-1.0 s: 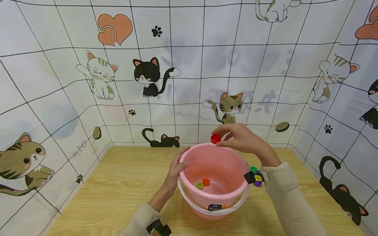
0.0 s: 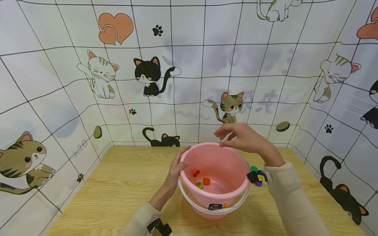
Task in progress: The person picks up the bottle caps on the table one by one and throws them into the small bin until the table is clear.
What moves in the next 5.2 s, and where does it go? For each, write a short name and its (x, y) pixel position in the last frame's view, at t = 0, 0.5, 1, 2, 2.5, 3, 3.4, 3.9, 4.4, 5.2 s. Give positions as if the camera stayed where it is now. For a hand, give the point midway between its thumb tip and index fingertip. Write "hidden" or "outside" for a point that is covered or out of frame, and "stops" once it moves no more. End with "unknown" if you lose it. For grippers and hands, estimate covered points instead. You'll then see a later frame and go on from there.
right hand: (220, 141) (235, 143) (249, 156) (255, 171) (257, 174) (258, 177) (259, 178) (259, 178) (258, 179) (257, 182)

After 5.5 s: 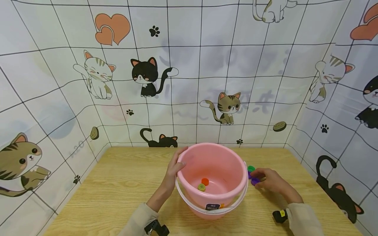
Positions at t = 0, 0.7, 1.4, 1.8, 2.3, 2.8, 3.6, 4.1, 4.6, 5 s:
purple bottle cap: (255, 182) (255, 181) (254, 181) (254, 180) (254, 178) (254, 176) (253, 175) stops
right hand: (255, 182) (256, 182) (255, 182) (254, 181) (254, 180) (254, 178) (254, 177) stops

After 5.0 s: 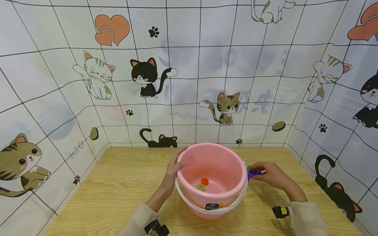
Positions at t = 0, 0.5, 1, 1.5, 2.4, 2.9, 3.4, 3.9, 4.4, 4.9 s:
purple bottle cap: (252, 173) (251, 172) (251, 171) (250, 170) (250, 169) (251, 168) (251, 167) stops
right hand: (253, 174) (252, 173) (251, 171) (250, 171) (249, 170) (250, 168) stops

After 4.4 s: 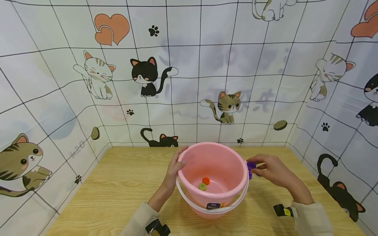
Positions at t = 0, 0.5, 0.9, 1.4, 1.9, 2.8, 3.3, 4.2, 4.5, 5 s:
purple bottle cap: (252, 166) (251, 165) (250, 163) (248, 159) (246, 155) (242, 149) (236, 146) (227, 140) (224, 140) (223, 140)
right hand: (251, 166) (251, 166) (250, 164) (248, 160) (246, 156) (243, 150) (237, 148) (228, 141) (225, 141) (223, 142)

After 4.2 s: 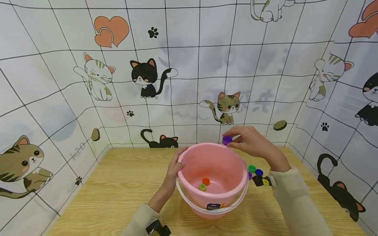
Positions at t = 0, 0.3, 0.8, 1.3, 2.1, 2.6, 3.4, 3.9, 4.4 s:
purple bottle cap: (227, 140) (224, 141) (222, 141) (220, 138) (215, 138) (214, 140) (213, 144) (225, 192) (225, 192)
right hand: (228, 142) (225, 142) (223, 142) (222, 140) (216, 140) (216, 142) (215, 142) (218, 142) (229, 139)

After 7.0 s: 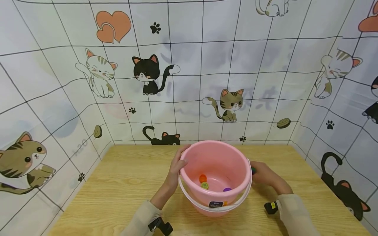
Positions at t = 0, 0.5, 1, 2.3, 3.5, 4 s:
green bottle cap: (253, 170) (254, 171) hidden hidden (265, 165) (265, 162)
right hand: (246, 172) (249, 174) (250, 175) (255, 169) (256, 165) (256, 162)

